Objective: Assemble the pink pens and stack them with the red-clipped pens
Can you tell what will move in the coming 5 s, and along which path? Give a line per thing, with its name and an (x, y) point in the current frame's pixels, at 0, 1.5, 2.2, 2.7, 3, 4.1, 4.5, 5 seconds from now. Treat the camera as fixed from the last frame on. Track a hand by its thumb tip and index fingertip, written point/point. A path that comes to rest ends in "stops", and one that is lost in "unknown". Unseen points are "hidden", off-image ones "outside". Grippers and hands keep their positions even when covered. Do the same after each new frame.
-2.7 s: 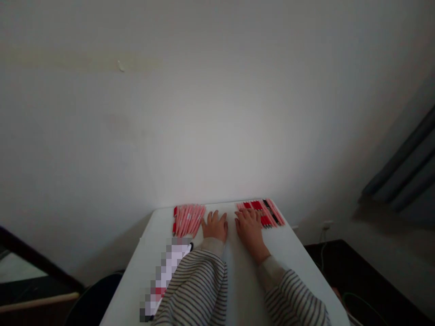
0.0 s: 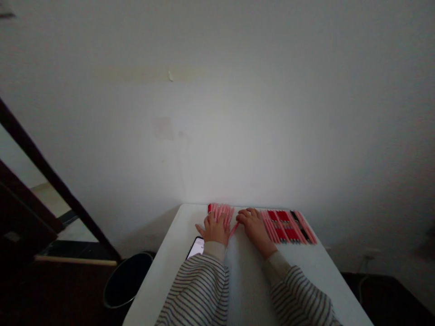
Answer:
pink pen barrel: (235, 226) (262, 228) stops
left hand: (226, 226)/(224, 214) (250, 225)/(253, 226) (245, 226)/(248, 227) (253, 229)/(251, 226) (253, 229)/(252, 231) (252, 227)/(249, 229) stops
right hand: (241, 221)/(236, 221) (271, 231)/(267, 228) (268, 232)/(264, 229) (271, 230)/(267, 226) stops

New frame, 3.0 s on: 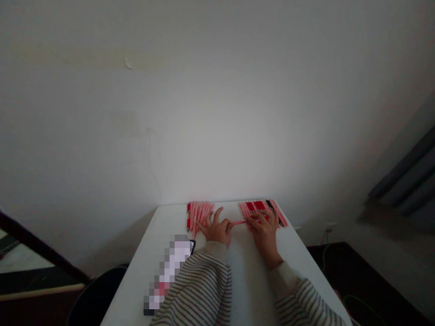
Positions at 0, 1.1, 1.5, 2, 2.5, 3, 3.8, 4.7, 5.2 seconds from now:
pink pen barrel: (241, 222) (241, 222) (239, 223) (240, 222) (240, 222) (239, 223) (252, 216) stops
pink pen grip section: (232, 224) (232, 222) (230, 224) (230, 222) (231, 223) (230, 224) (230, 222) (216, 219) (220, 222)
white pen refill: hidden hidden hidden hidden hidden hidden (240, 218) (219, 214) (221, 215)
left hand: (231, 223)/(231, 225) (230, 221)/(228, 223) (229, 223)/(227, 223) (230, 224)/(228, 221) (230, 220)/(226, 217) (230, 223)/(227, 224) (224, 221)/(223, 223) (216, 218)/(212, 219) (218, 221)/(211, 221)

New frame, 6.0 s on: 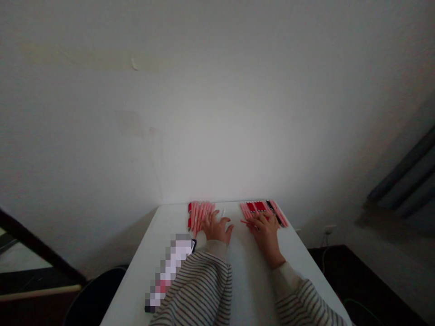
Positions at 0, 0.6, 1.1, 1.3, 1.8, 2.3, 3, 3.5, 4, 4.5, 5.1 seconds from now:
pink pen barrel: (245, 223) (242, 227) (242, 227) (244, 225) (245, 225) (245, 224) (243, 228) (246, 224) (247, 224) (244, 227) (237, 234)
left hand: (231, 226)/(229, 221) (235, 231)/(235, 227) (235, 230)/(234, 228) (233, 230)/(233, 227) (231, 229)/(230, 227) (232, 230)/(230, 228) (237, 231)/(236, 228) (235, 231)/(235, 229) (235, 231)/(234, 230) (232, 229)/(232, 228) (224, 231)/(223, 225)
right hand: (249, 223)/(248, 220) (246, 226)/(243, 225) (248, 226)/(244, 224) (249, 225)/(246, 222) (249, 225)/(247, 222) (250, 224)/(247, 223) (246, 227)/(243, 225) (250, 225)/(247, 222) (251, 225)/(249, 221) (248, 225)/(244, 223) (238, 231)/(235, 232)

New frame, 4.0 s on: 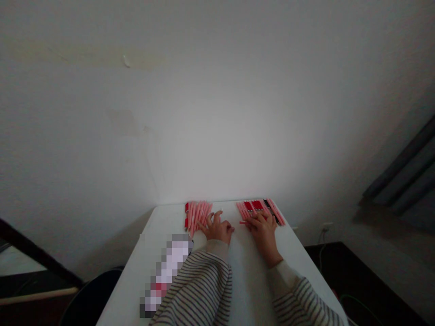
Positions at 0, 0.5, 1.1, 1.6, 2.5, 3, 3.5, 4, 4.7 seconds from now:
pink pen barrel: (244, 223) (241, 226) (234, 233) (236, 232) (237, 228) stops
pink pen grip section: hidden hidden (218, 221) (218, 221) (218, 222) (218, 222) (222, 222) (229, 225) (224, 222)
white pen refill: (220, 213) (220, 213) (220, 213) (220, 213) (219, 214) (219, 214) (229, 216) (236, 226) (239, 222)
left hand: (232, 230)/(231, 229) (229, 228)/(229, 227) (221, 231)/(220, 225) (219, 230)/(219, 225) (217, 228)/(215, 229) (217, 229)/(215, 228) (218, 225)/(217, 225) (224, 226)/(224, 225) (218, 223)/(217, 222)
right hand: (248, 224)/(246, 220) (245, 224)/(241, 222) (235, 230)/(232, 231) (240, 230)/(231, 229) (239, 230)/(235, 227) (245, 228)/(240, 229) (246, 226)/(241, 223) (244, 226)/(240, 222) (250, 226)/(246, 222)

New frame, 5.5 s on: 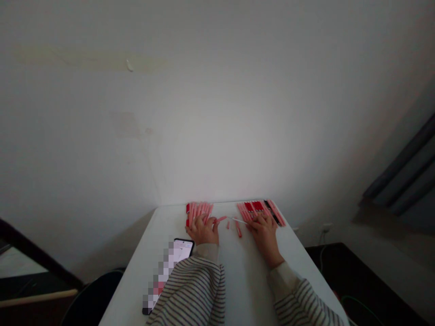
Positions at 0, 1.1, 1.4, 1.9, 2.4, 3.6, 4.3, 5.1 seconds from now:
white pen refill: (239, 221) (238, 219) (237, 219) (237, 223) (238, 223) (240, 219) (237, 223) (231, 217)
left hand: (216, 221)/(214, 220) (216, 224)/(212, 222) (222, 222)/(217, 216) (227, 224)/(226, 220) (224, 223)/(224, 223) (221, 227)/(219, 223) (227, 227)/(224, 219) (220, 225)/(221, 225)

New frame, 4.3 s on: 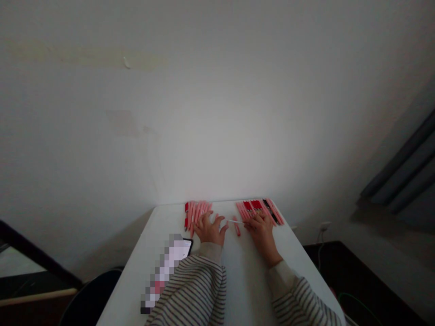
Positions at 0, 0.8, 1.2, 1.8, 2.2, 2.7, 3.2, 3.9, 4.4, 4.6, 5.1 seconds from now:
white pen refill: (235, 222) (229, 216) (223, 218) stops
left hand: (225, 226)/(223, 218) (219, 224)/(220, 223) (221, 231)/(221, 223) (222, 233)/(221, 228) (221, 237)/(215, 220) (221, 237)/(215, 222) (222, 237)/(215, 220) (222, 237)/(215, 221) (222, 237)/(219, 224) (223, 232)/(222, 225) (226, 226)/(225, 225)
right hand: (247, 225)/(244, 223) (251, 222)/(247, 215) (250, 222)/(247, 218) (252, 224)/(249, 215) (247, 232)/(244, 219) (246, 232)/(243, 223) (234, 224)/(231, 221) (242, 218)/(237, 212) (249, 222)/(246, 221) (250, 222)/(247, 220) (254, 223)/(248, 221)

